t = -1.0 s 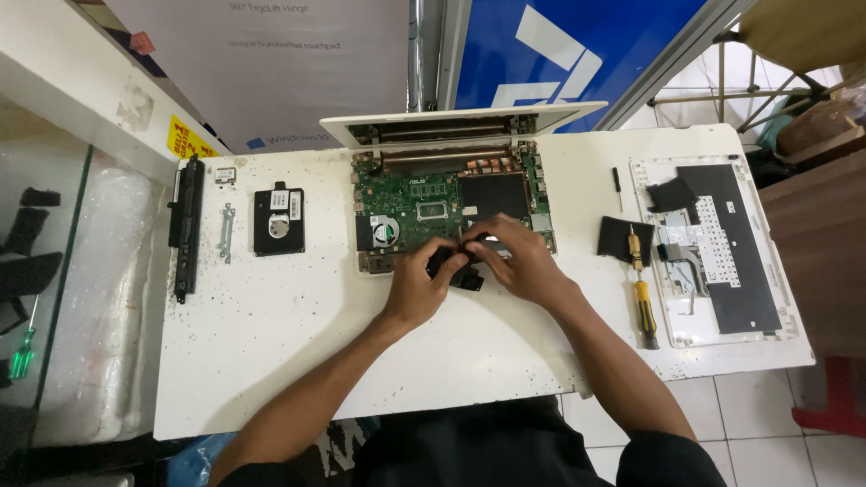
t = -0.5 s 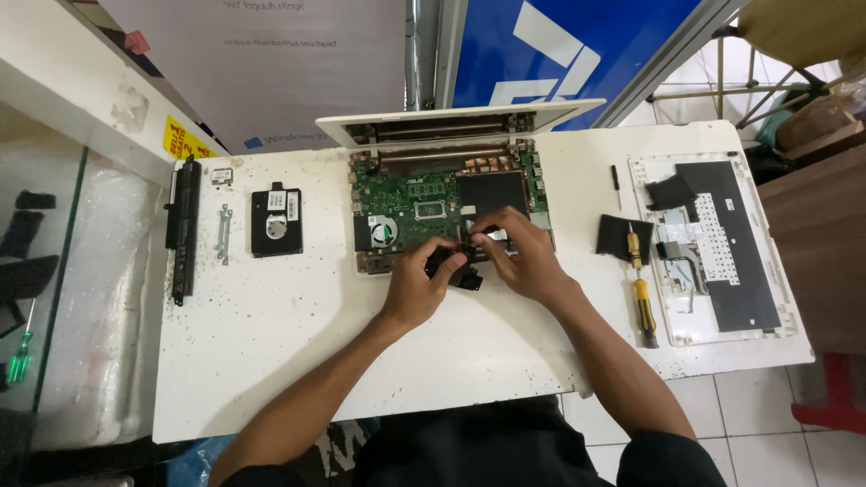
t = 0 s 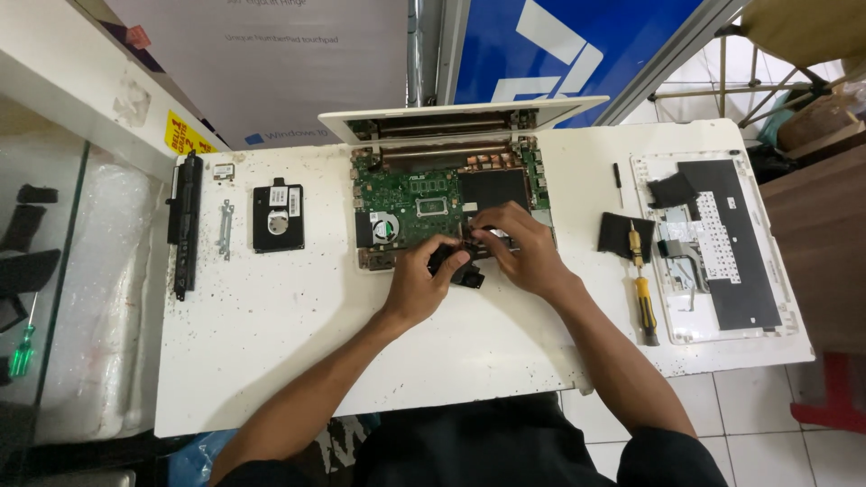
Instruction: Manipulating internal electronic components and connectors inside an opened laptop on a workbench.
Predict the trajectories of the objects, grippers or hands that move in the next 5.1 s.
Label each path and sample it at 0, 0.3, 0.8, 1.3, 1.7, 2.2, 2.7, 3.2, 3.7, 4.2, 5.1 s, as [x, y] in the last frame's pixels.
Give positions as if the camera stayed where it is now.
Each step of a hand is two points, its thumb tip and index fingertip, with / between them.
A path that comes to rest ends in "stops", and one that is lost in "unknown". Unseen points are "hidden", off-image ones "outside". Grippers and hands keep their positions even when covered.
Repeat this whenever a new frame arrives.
small black laptop component with tape flap: [453, 264] [452, 266] [454, 265] [451, 263] [453, 263] [451, 266] [455, 269] [450, 264] [438, 255] [429, 247] [429, 253]
left hand: [465, 251]/[460, 249] [464, 252]/[460, 252] [465, 250]/[461, 250] [464, 252]/[460, 252] [464, 251]/[461, 249] [464, 253]/[459, 253] [465, 249]/[461, 250] [460, 247]/[456, 249] [446, 245]/[442, 249] [423, 230]/[420, 232] [414, 243]/[409, 242]
right hand: [474, 236]/[472, 233] [473, 237]/[470, 234] [472, 237]/[470, 234] [471, 239]/[468, 238] [476, 236]/[471, 234] [471, 239]/[468, 241] [468, 242]/[468, 242] [474, 237]/[471, 238] [466, 246]/[468, 246] [471, 245]/[466, 247] [457, 256]/[458, 260]

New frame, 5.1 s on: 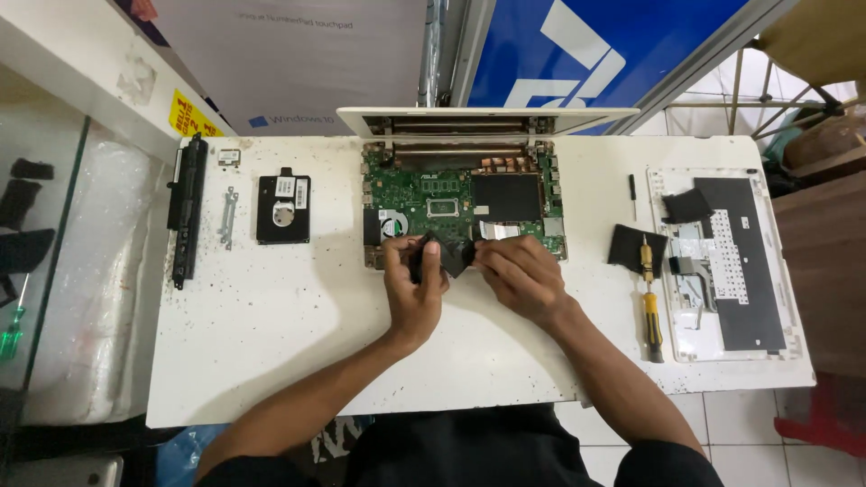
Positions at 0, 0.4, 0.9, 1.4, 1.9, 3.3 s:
left hand: [429, 243]/[423, 241] [435, 244]/[428, 237] [465, 247]/[466, 237] [465, 240]/[467, 233] [462, 243]/[465, 237] [467, 252]/[467, 250]
right hand: [474, 260]/[475, 265] [476, 254]/[477, 252] [487, 258]/[484, 256] [481, 263]/[483, 260] [495, 255]/[494, 248] [489, 259]/[488, 256]

